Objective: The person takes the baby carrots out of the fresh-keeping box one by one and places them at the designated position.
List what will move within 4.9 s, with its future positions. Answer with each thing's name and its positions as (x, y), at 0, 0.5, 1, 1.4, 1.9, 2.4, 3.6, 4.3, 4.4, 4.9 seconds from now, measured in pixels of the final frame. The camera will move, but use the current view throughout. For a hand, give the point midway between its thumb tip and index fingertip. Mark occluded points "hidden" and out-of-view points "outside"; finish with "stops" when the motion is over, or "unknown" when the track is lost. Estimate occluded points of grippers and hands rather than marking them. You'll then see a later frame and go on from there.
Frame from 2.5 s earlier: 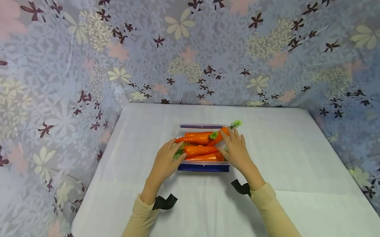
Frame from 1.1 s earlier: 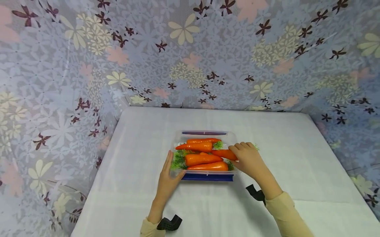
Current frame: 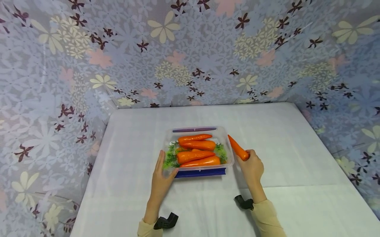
orange carrot with green leaves: (239, 149) (238, 151) (237, 151) (233, 150) (239, 160) stops
orange carrot with green leaves: (195, 156) (195, 156) (195, 156) (195, 156) (189, 157) (189, 157) (232, 131) (247, 139) (246, 141) (247, 144)
right hand: (246, 154) (244, 156) (245, 155) (235, 145) (197, 152) (195, 156) (237, 133) (253, 141) (253, 142) (252, 146)

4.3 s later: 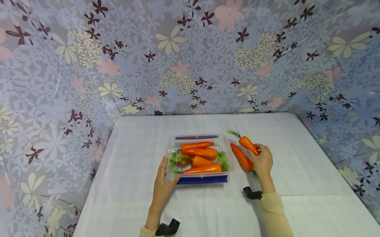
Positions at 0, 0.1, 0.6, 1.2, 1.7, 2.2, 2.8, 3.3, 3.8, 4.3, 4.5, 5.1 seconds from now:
orange carrot with green leaves: (249, 145) (248, 147) (248, 151) (248, 154) (245, 155) (248, 161) stops
orange carrot with green leaves: (204, 169) (204, 169) (204, 169) (204, 169) (204, 169) (204, 169) (199, 171) (199, 170) (199, 171) (199, 165) (199, 161) (201, 142)
right hand: (255, 147) (254, 149) (254, 153) (254, 155) (247, 148) (221, 153) (210, 163) (209, 165) (209, 166) (211, 159) (212, 156) (217, 144)

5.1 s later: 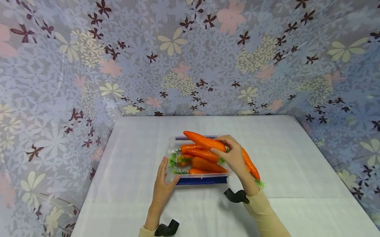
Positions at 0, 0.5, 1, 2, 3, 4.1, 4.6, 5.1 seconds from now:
orange carrot with green leaves: (205, 142) (220, 137) (235, 138) (257, 148) (258, 156) (256, 159) stops
right hand: (217, 145) (231, 140) (245, 141) (265, 152) (266, 160) (267, 158) (256, 148) (225, 147)

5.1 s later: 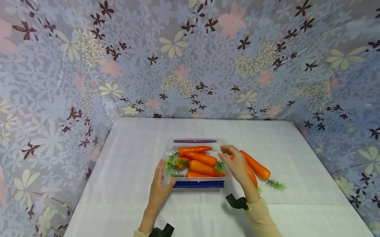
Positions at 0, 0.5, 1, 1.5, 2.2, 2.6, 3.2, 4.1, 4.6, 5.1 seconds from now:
orange carrot with green leaves: (201, 158) (201, 158) (200, 157) (199, 156) (199, 155) (198, 151) (209, 146) (243, 142) (256, 146) (258, 154)
right hand: (223, 151) (211, 154) (211, 157) (212, 158) (210, 157) (211, 155) (223, 151) (255, 148) (268, 152) (271, 159)

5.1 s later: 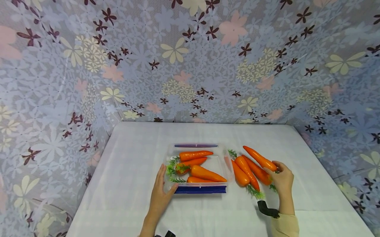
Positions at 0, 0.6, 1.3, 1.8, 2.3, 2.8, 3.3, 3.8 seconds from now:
right hand: (272, 164) (271, 169) (273, 167) (267, 160) (251, 156) (232, 155) (217, 158) (210, 163)

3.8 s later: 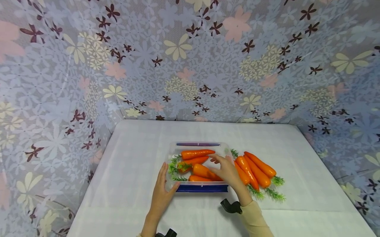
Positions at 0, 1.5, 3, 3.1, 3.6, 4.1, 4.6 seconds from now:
orange carrot with green leaves: (207, 172) (206, 172) (208, 159) (208, 157) (223, 151) (242, 148) (255, 149)
right hand: (212, 162) (211, 171) (214, 160) (216, 159) (230, 153) (249, 150) (263, 152)

